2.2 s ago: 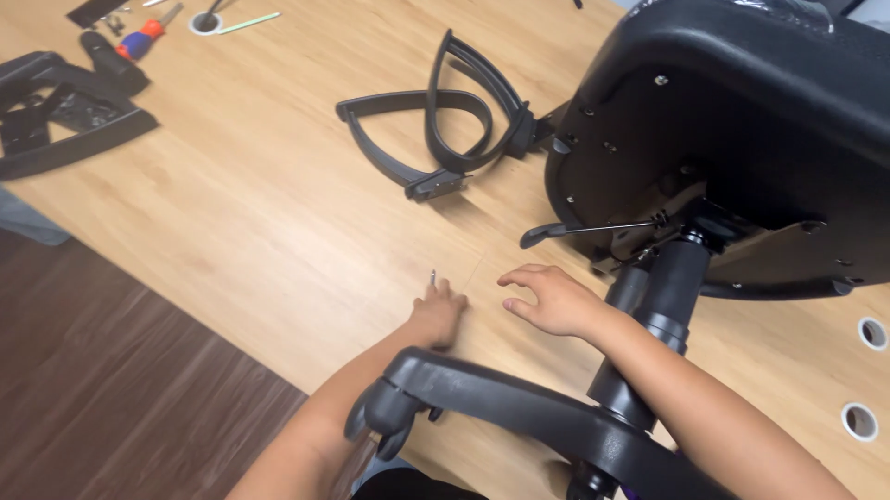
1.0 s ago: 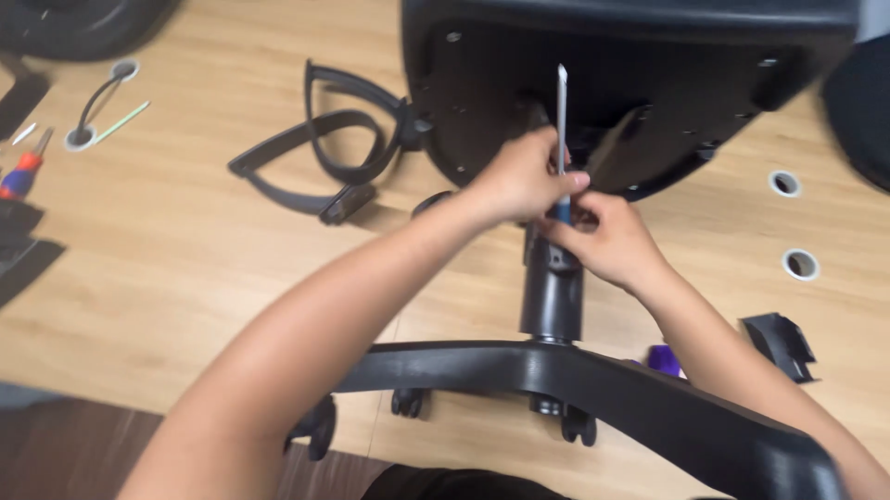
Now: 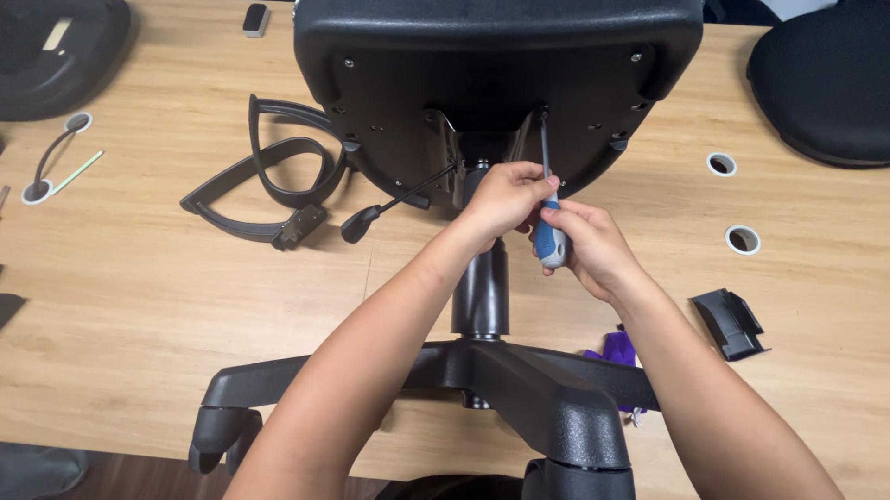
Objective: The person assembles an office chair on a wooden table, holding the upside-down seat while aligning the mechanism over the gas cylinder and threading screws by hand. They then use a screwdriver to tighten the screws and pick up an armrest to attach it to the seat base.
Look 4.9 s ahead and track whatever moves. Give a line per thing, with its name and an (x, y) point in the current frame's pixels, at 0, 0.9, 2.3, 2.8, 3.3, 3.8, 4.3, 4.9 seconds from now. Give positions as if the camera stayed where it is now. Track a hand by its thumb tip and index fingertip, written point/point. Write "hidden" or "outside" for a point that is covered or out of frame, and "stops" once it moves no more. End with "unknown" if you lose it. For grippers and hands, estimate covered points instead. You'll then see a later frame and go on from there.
blue and grey screwdriver: (549, 206) (545, 208) (560, 209) (551, 207) (563, 202) (559, 206) (559, 206) (448, 207)
left hand: (559, 179)/(555, 182) (548, 159)/(556, 165) (557, 147)/(545, 157) (556, 164)/(559, 178) (568, 158)/(554, 176) (560, 157)/(552, 167) (558, 150)/(552, 159) (450, 150)/(452, 162)
right hand: (550, 210)/(531, 215) (551, 224)/(542, 226) (581, 218)/(551, 223) (560, 224)/(549, 226) (578, 224)/(563, 229) (578, 222)/(566, 229) (572, 221)/(556, 230) (444, 221)/(438, 237)

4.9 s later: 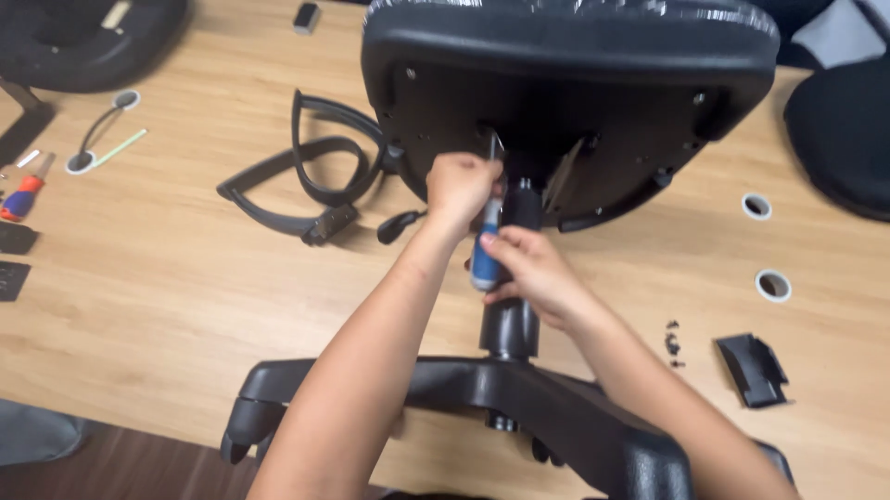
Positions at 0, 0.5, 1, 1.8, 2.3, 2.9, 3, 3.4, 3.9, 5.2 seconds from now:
blue and grey screwdriver: (491, 222) (472, 225) (471, 222) (461, 221) (462, 225) (463, 226) (462, 226) (467, 222) stops
left hand: (498, 168)/(499, 179) (474, 180)/(480, 184) (474, 176)/(479, 178) (480, 169)/(479, 178) (482, 169)/(475, 177) (479, 165)/(481, 177) (474, 163)/(482, 175) (476, 171)/(484, 175) (480, 173)/(483, 174) (473, 167)/(484, 170)
right hand: (488, 236)/(478, 251) (471, 236)/(457, 253) (471, 232)/(456, 248) (459, 242)/(449, 244) (452, 244)/(448, 254) (459, 248)/(452, 258) (458, 248)/(448, 253) (463, 251)/(450, 252) (462, 246)/(453, 251) (453, 249)/(457, 252)

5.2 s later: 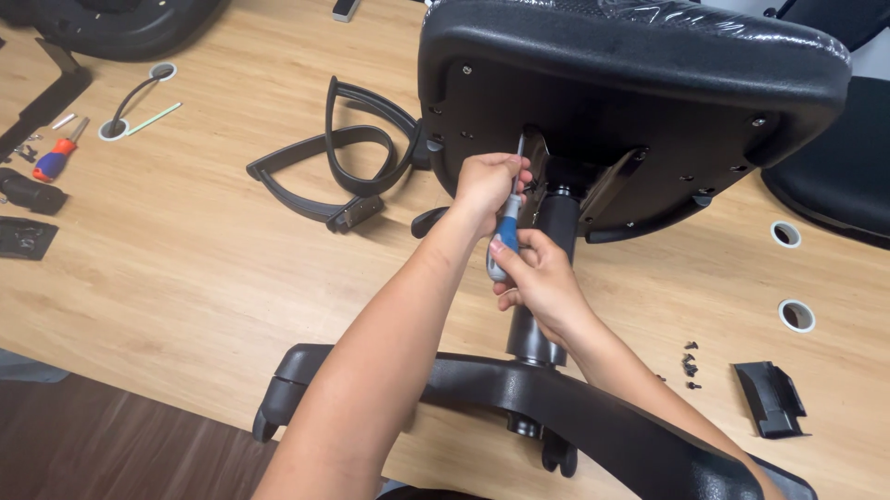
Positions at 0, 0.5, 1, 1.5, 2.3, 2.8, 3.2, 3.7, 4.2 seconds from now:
blue and grey screwdriver: (510, 214) (511, 213) (513, 215) (507, 215) (520, 220) (588, 256) (609, 304) (604, 284) (602, 285)
left hand: (519, 158)/(530, 162) (522, 162)/(531, 168) (523, 160)/(533, 167) (519, 158)/(530, 166) (531, 167)/(535, 175) (595, 200)/(599, 209) (622, 261)/(629, 261) (613, 278)/(610, 277) (612, 288)/(594, 263)
right hand: (496, 240)/(497, 244) (494, 243)/(494, 241) (495, 242)/(494, 242) (494, 240)/(490, 241) (504, 235)/(497, 242) (576, 286)/(571, 285) (604, 307)/(600, 297) (599, 307)/(596, 298) (595, 306)/(591, 298)

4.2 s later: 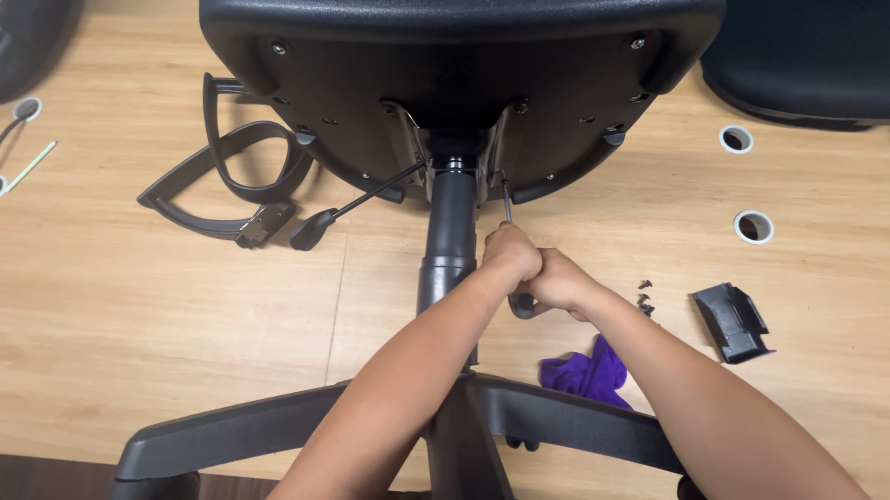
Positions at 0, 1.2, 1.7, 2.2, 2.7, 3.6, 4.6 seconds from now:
blue and grey screwdriver: (516, 261) (517, 269) (512, 274) (506, 272) (511, 257) (522, 255) (388, 274)
left hand: (527, 261)/(507, 237) (523, 250)/(514, 241) (523, 258)/(511, 244) (520, 256)/(510, 242) (518, 243)/(516, 238) (538, 250)/(527, 243) (390, 259)/(396, 268)
right hand: (509, 288)/(507, 278) (510, 280)/(511, 267) (509, 273)/(505, 272) (502, 293)/(497, 295) (497, 310)/(514, 300) (518, 289)/(522, 292) (484, 226)/(482, 234)

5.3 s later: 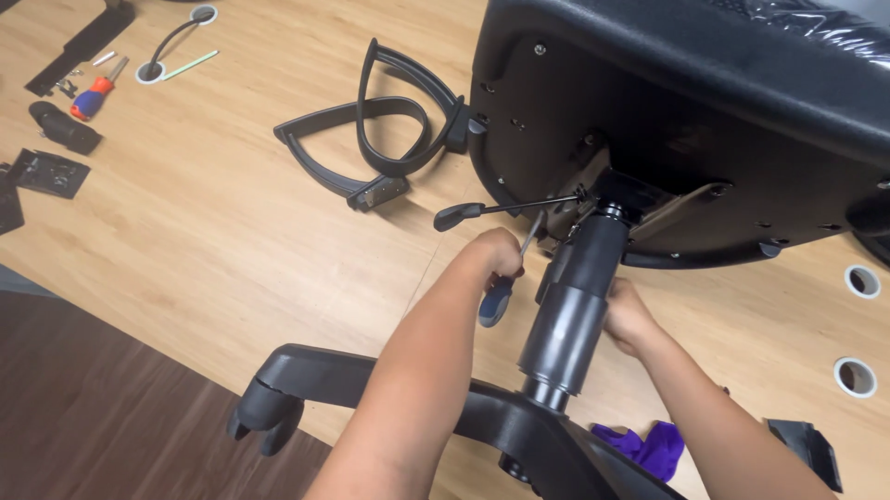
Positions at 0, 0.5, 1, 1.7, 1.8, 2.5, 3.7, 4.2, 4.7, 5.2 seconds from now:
blue and grey screwdriver: (509, 275) (506, 269) (502, 270) (502, 270) (503, 270) (505, 267) (505, 265) (525, 273) (550, 284) (585, 299)
left hand: (521, 269)/(514, 269) (503, 260)/(504, 255) (508, 268)/(502, 260) (500, 263)/(502, 254) (500, 263)/(502, 254) (505, 259)/(501, 245) (519, 259)/(519, 250) (513, 238)/(509, 235) (487, 259)/(479, 251) (612, 305)/(594, 285)
right hand: (583, 289)/(578, 283) (498, 318)/(474, 317) (496, 318)/(481, 301) (483, 302)/(469, 298) (482, 302)/(469, 297) (491, 295)/(483, 290) (483, 319)/(472, 303) (443, 250)/(426, 238) (602, 270)/(592, 257) (576, 326)/(585, 306)

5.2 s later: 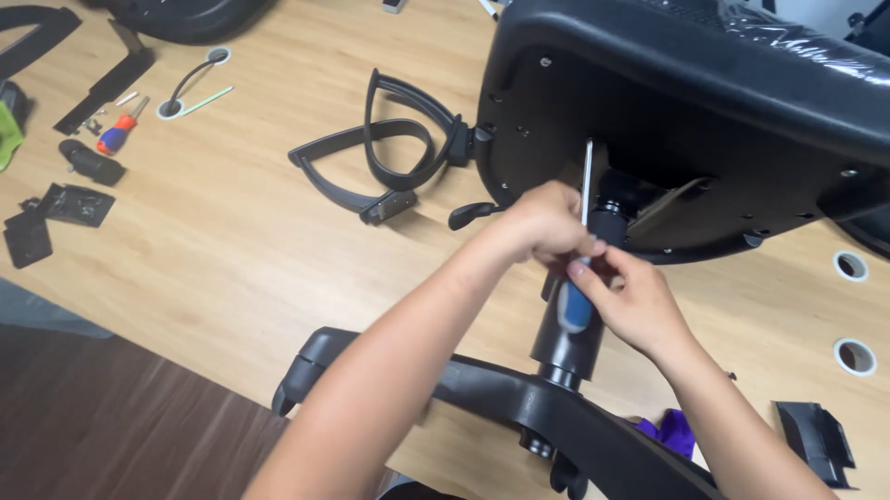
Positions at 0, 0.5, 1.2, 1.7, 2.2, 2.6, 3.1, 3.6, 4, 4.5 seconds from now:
blue and grey screwdriver: (580, 250) (558, 203) (549, 214) (508, 201) (493, 204) (497, 213) (503, 218) (525, 214) (532, 220) (524, 212)
black loop armrest with metal bracket: (362, 169) (362, 169) (362, 169) (356, 172) (360, 210) (343, 253) (320, 259) (345, 196) (317, 208) (334, 161)
left hand: (602, 251)/(586, 239) (466, 162)/(461, 161) (451, 188)/(445, 189) (368, 222)/(367, 220) (378, 267)/(372, 236) (389, 303)/(375, 267) (371, 315)/(354, 283) (349, 280)/(349, 255) (301, 272)/(299, 264) (298, 227)/(305, 211)
right hand: (573, 272)/(580, 259) (551, 222)/(555, 222) (543, 233)/(560, 222) (506, 221)/(519, 207) (489, 222)/(501, 208) (496, 232)/(508, 217) (501, 239)/(511, 224) (514, 242)/(522, 223) (510, 240)/(520, 235) (504, 232)/(511, 229)

